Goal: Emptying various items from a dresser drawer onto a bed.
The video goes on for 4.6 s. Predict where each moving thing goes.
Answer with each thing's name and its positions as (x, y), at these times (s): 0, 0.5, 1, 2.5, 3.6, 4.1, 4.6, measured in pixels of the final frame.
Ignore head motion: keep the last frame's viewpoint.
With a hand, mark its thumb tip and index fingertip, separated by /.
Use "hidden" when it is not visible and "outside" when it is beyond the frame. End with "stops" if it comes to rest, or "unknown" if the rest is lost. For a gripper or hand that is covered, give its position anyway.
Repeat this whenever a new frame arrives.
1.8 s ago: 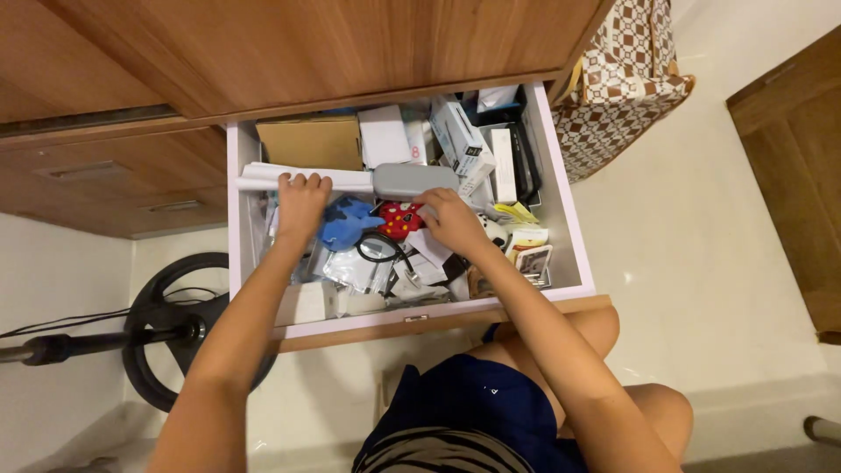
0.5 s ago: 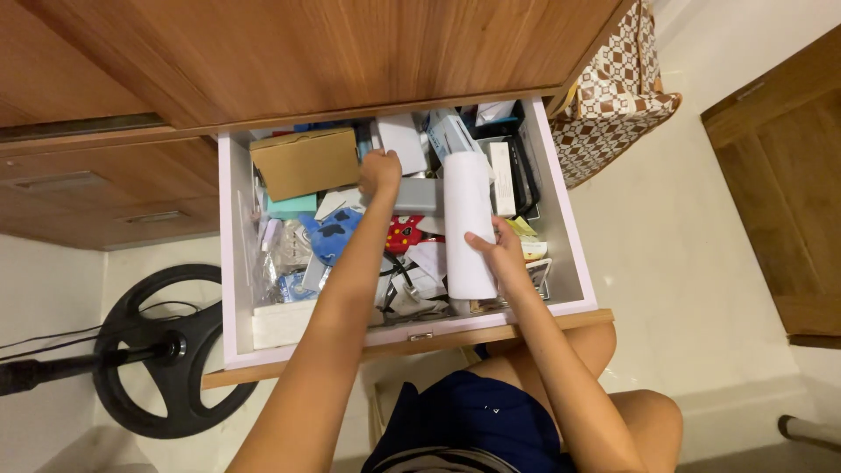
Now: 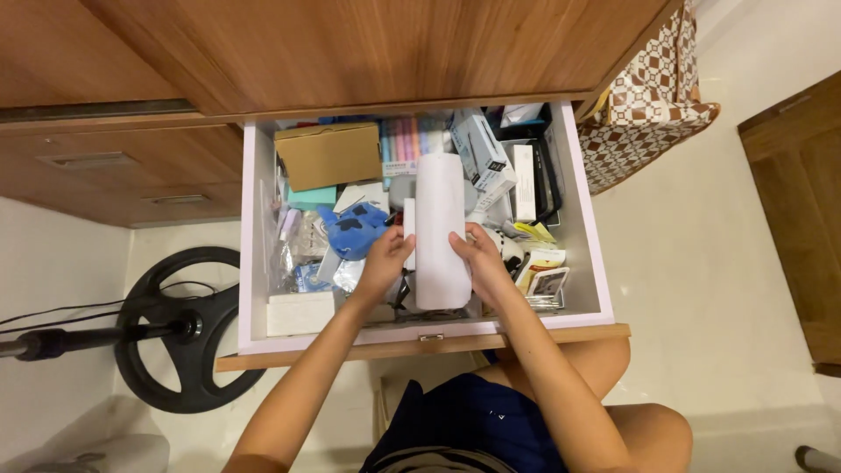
curled white paper sheets: (442, 231) (435, 262) (420, 262) (358, 272) (435, 272) (455, 356) (455, 356)
gray glasses case: (399, 192) (399, 192) hidden (418, 245) (491, 254) (449, 244) (446, 256)
flat plain white box: (410, 233) (419, 255) (410, 243) hidden hidden hidden hidden
plain brown cardboard box: (330, 155) (346, 171) (399, 211) hidden (412, 230) (427, 272) (427, 272)
left hand: (414, 237)/(417, 237) (330, 168)/(314, 141) (404, 233)/(386, 224) (382, 256)/(371, 245) (432, 245)/(401, 239) (437, 260)/(417, 222) (414, 244)/(447, 232)
right hand: (452, 236)/(450, 231) (462, 248)/(449, 236) (454, 250)/(459, 229) (447, 250)/(432, 238) (487, 272)/(547, 219) (497, 258)/(529, 242) (450, 286)/(476, 240)

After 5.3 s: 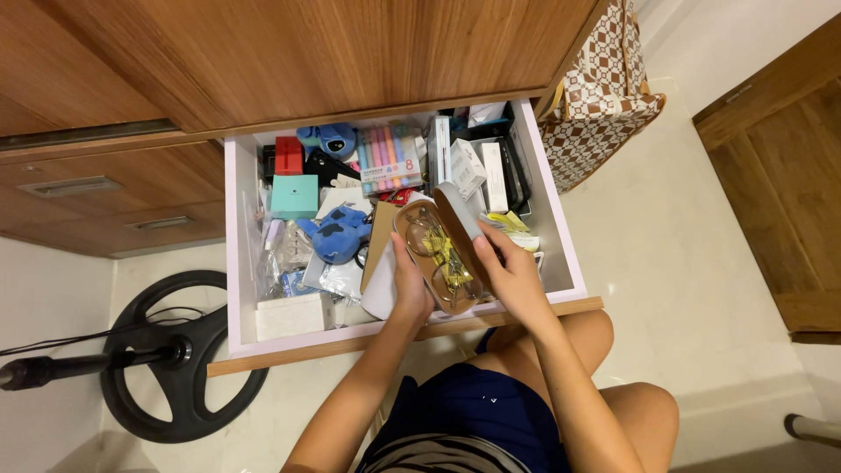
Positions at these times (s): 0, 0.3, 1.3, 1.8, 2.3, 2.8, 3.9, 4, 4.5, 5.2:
curled white paper sheets: (382, 285) (382, 285) (382, 285) (382, 285) (383, 255) (389, 254) outside outside outside outside
gray glasses case: (444, 252) (447, 254) (440, 262) (433, 256) (468, 248) (431, 252) outside outside outside outside
flat plain white box: hidden hidden hidden hidden (421, 273) hidden hidden hidden hidden outside
plain brown cardboard box: (378, 239) (378, 239) (378, 239) (378, 239) (371, 224) hidden hidden hidden hidden hidden
left hand: (394, 235)/(428, 220) (394, 239)/(430, 221) (388, 257)/(419, 233) (405, 256)/(426, 240) (402, 249)/(365, 221) (418, 252)/(368, 230) outside outside outside outside
right hand: (478, 240)/(474, 223) (492, 238)/(477, 227) (479, 251)/(493, 226) (445, 273)/(451, 236) (456, 252)/(468, 239) (426, 251)/(434, 241) outside outside outside outside

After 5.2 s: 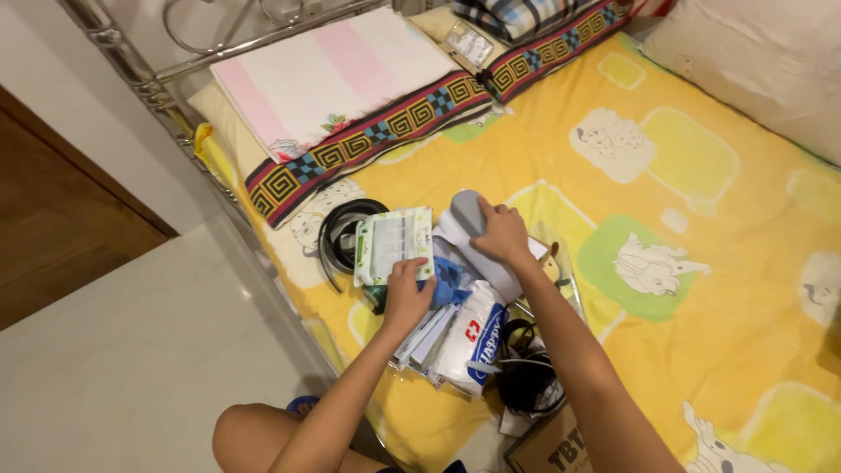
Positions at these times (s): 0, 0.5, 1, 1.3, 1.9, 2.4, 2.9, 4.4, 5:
gray glasses case: (470, 214) (450, 246) (449, 282) stops
flat plain white box: (532, 248) (501, 256) stops
left hand: (434, 279)/(425, 260) (426, 291)/(420, 267) (269, 405)/(238, 380) outside outside outside outside outside outside
right hand: (472, 246)/(480, 199) (448, 276)/(456, 238) (286, 408)/(277, 372) outside outside outside outside outside outside

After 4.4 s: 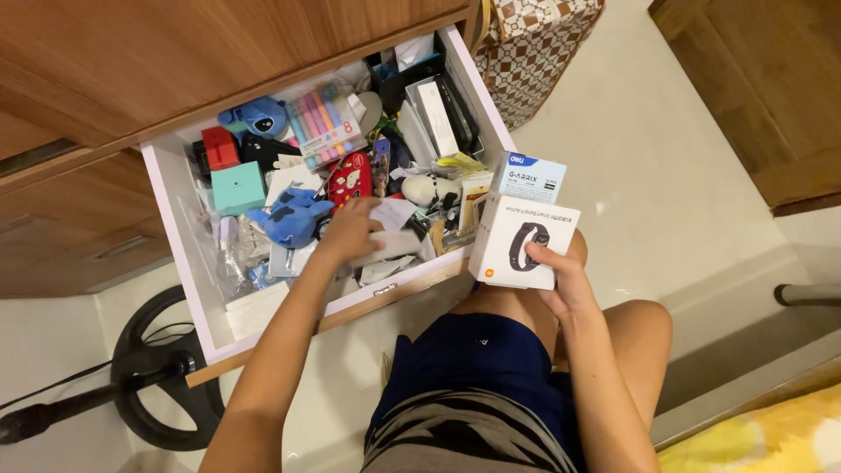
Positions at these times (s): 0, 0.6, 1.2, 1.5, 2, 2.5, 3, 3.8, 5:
light blue Deli box: (531, 180) (687, 247) outside outside outside outside hidden hidden hidden
white smart band box: (524, 242) (603, 291) outside outside outside outside stops
translucent white plastic case: (392, 244) (425, 251) (425, 251) (425, 251) (425, 251) (425, 251) (425, 251) (370, 260) (354, 244)
left hand: (383, 246)/(381, 228) (609, 287)/(602, 258) outside outside outside outside (516, 231)/(516, 211) (359, 268)/(354, 247) (334, 272)/(333, 256)
right hand: (532, 248)/(523, 227) (641, 312)/(627, 291) outside outside outside outside (568, 273)/(581, 258) (395, 238)/(384, 221) (378, 244)/(360, 222)

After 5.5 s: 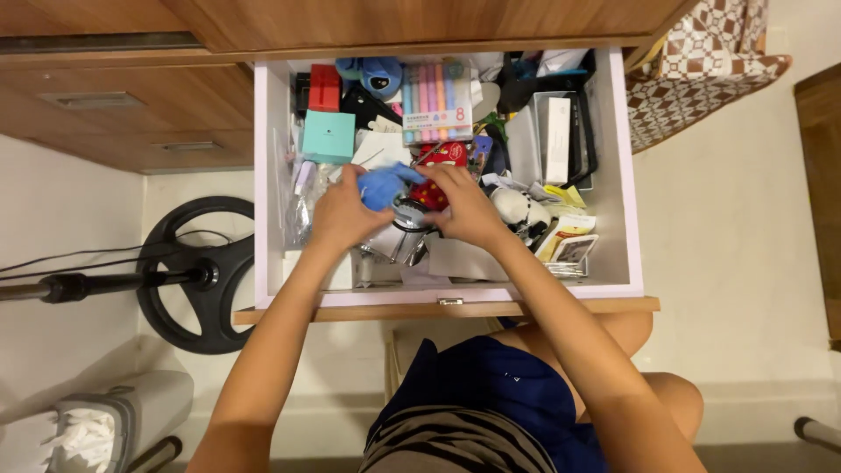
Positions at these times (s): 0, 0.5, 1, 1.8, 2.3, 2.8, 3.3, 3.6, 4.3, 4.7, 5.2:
blue Stitch plush toy: (384, 185) (435, 183) (433, 188) (624, 308) outside outside outside outside outside hidden hidden
white textured box with gold logo: (328, 272) (340, 268) (337, 255) (588, 257) outside outside outside outside outside outside hidden
left hand: (389, 213)/(363, 167) (324, 287)/(348, 242) (335, 280)/(361, 242) (589, 275)/(590, 215) outside outside outside outside outside outside (475, 289)/(483, 270)
right hand: (429, 219)/(419, 169) (425, 207)/(436, 166) (423, 209)/(433, 178) (611, 341)/(626, 300) outside outside outside outside outside outside (604, 334)/(598, 311)

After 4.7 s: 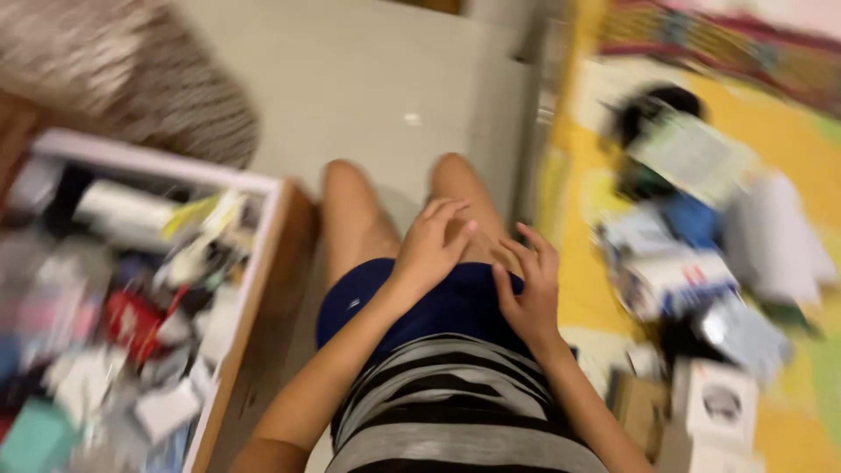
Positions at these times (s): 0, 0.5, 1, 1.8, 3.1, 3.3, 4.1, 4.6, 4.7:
translucent white plastic case: (221, 322) (221, 322) (191, 324) outside outside stops
red Hello Kitty pouch: (133, 323) (133, 323) (133, 323) (133, 323) (154, 332) stops
pack of pastel highlighters: (53, 315) (53, 315) (53, 315) (53, 315) (53, 315) (46, 325) (138, 245) stops
small pale paper slip: hidden hidden (164, 402) (137, 391) (180, 378) stops
thin metal rod: hidden hidden (83, 352) (83, 352) (67, 363) (56, 393) (81, 374) hidden hidden
left hand: (472, 224)/(467, 201) (128, 365)/(118, 349) (137, 375)/(126, 371) outside (41, 397)/(49, 398) (45, 411)/(56, 408) (70, 393)/(53, 368) (76, 315)/(87, 335) (97, 311)/(104, 332)
right hand: (501, 263)/(509, 240) (194, 265)/(171, 264) (135, 338)/(135, 322) (105, 399)/(109, 379) (81, 343)/(96, 313) outside/(11, 319) (70, 269)/(80, 264) (90, 266)/(90, 257) (89, 267)/(95, 258)

